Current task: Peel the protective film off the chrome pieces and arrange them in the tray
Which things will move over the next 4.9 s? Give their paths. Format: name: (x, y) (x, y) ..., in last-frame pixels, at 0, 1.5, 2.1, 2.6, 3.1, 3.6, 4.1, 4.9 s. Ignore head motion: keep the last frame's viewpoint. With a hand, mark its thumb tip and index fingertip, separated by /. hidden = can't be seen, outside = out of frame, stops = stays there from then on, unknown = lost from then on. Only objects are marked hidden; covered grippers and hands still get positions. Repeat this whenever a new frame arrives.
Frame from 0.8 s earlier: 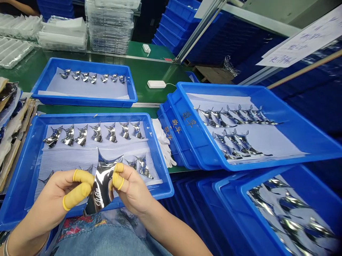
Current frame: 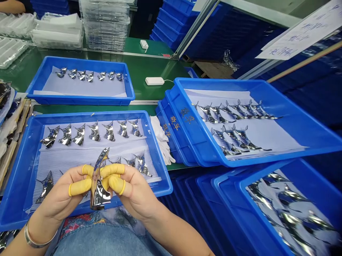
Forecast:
chrome piece with script logo: (99, 183) (116, 173) (136, 149) (115, 157) (106, 161) (122, 169) (138, 169) (144, 171)
right hand: (110, 180)/(101, 176) (119, 182)/(117, 174) (142, 155)/(137, 152) (121, 155)/(121, 158) (112, 164)/(112, 165) (128, 172)/(126, 171) (141, 174)/(139, 174) (150, 175)/(147, 176)

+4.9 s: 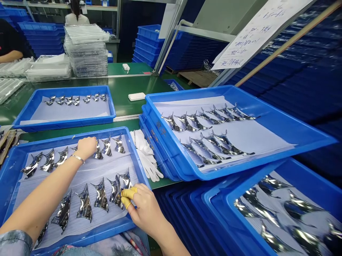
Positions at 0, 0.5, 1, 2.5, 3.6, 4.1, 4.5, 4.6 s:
chrome piece with script logo: (119, 192) (121, 194) (127, 195) (120, 195) (89, 149) (87, 151) stops
left hand: (96, 147)/(93, 144) (114, 143)/(113, 139) (122, 142)/(120, 138) unknown
right hand: (124, 196)/(122, 197) (125, 197)/(122, 198) (130, 201)/(127, 202) (124, 202)/(122, 203) (86, 150)/(91, 148) (105, 174)/(106, 173) (127, 189)/(129, 188) (125, 189)/(128, 189)

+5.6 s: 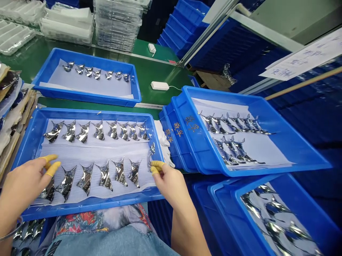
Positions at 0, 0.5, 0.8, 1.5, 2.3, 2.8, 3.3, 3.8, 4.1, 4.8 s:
chrome piece with script logo: (152, 155) (126, 189) (126, 188) (128, 198) (132, 190) (134, 186) (129, 185) (127, 187) (128, 185) (132, 185)
left hand: (58, 165)/(55, 161) (111, 207)/(117, 186) (115, 207)/(122, 192) (106, 192)/(116, 182) (108, 200)/(117, 196) (105, 205)/(117, 212) (117, 214)/(127, 209) (109, 185)/(119, 190) (115, 182)/(119, 184) (106, 208)/(115, 212)
right hand: (153, 170)/(150, 166) (132, 202)/(126, 200) (133, 220)/(123, 202) (125, 210)/(121, 207) (144, 197)/(134, 194) (145, 184)/(137, 184) (130, 177)/(125, 178) (130, 177)/(125, 180) (132, 179)/(125, 179) (124, 191)/(121, 188)

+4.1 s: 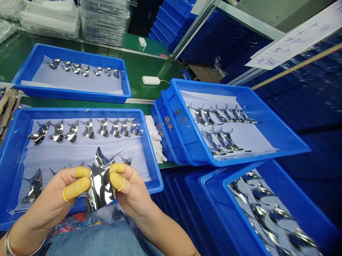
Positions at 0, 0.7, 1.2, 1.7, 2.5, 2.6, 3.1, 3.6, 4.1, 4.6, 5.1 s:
chrome piece with script logo: (100, 182) (106, 181) (114, 181) (136, 161) (142, 165) stops
chrome piece with script logo: (127, 161) (127, 161) (127, 161) (127, 161) (124, 177) (122, 184) (120, 189) (113, 199) (110, 183) (116, 182) (119, 178)
left hand: (94, 180)/(101, 182) (87, 207)/(94, 210) (93, 182)/(98, 173) (93, 178)/(96, 171) (109, 198)/(110, 169) (113, 203)/(116, 178) (113, 215)/(113, 190) (100, 193)/(106, 180) (101, 198)/(105, 183) (99, 194)/(107, 194) (98, 196)/(103, 200)
right hand: (110, 175)/(107, 176) (102, 188)/(103, 185) (107, 179)/(110, 178) (135, 162)/(137, 163) (120, 181)/(121, 184) (122, 200)/(118, 195) (117, 218)/(116, 207) (108, 205)/(108, 202) (110, 195)/(112, 199) (118, 191)/(116, 198) (123, 183)/(123, 186)

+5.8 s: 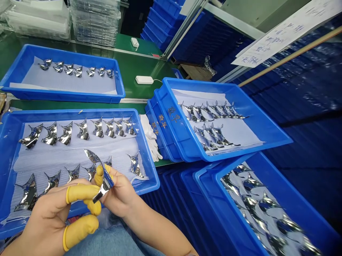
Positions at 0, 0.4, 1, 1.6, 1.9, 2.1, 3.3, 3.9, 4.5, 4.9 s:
chrome piece with script logo: (103, 178) (96, 185) (101, 181) (105, 179) (102, 181) (104, 179) hidden (121, 165) stops
chrome piece: hidden hidden hidden hidden hidden hidden (109, 165) (100, 187) (99, 189) (97, 186)
left hand: (99, 220)/(101, 194) (89, 193)/(92, 207) (93, 186)/(98, 177) (89, 206)/(100, 201) (90, 201)/(93, 187) (91, 186)/(92, 172) (86, 185)/(86, 167) (93, 208)/(95, 181) (93, 202)/(94, 180) (92, 220)/(95, 184)
right hand: (100, 176)/(100, 176) (107, 174)/(104, 176) (108, 179)/(103, 177) (108, 178)/(103, 179) (113, 183)/(106, 187) (103, 173)/(103, 177) (107, 171)/(107, 172) (96, 201)/(100, 201) (92, 203)/(98, 199) (100, 201)/(101, 202)

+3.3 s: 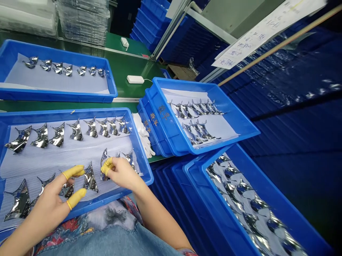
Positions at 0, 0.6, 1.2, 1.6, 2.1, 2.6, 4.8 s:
chrome piece: (105, 165) (97, 186) (97, 188) (95, 186) (86, 194) (88, 194) hidden
left hand: (82, 186)/(81, 168) (91, 208)/(92, 181) (91, 202)/(91, 180) (91, 219)/(92, 184) (78, 174)/(83, 187) (71, 188)/(80, 194) unknown
right hand: (103, 170)/(102, 171) (94, 200)/(98, 201) (90, 203)/(96, 199) (99, 199)/(99, 200) (90, 208)/(96, 212) (96, 207)/(95, 211) unknown

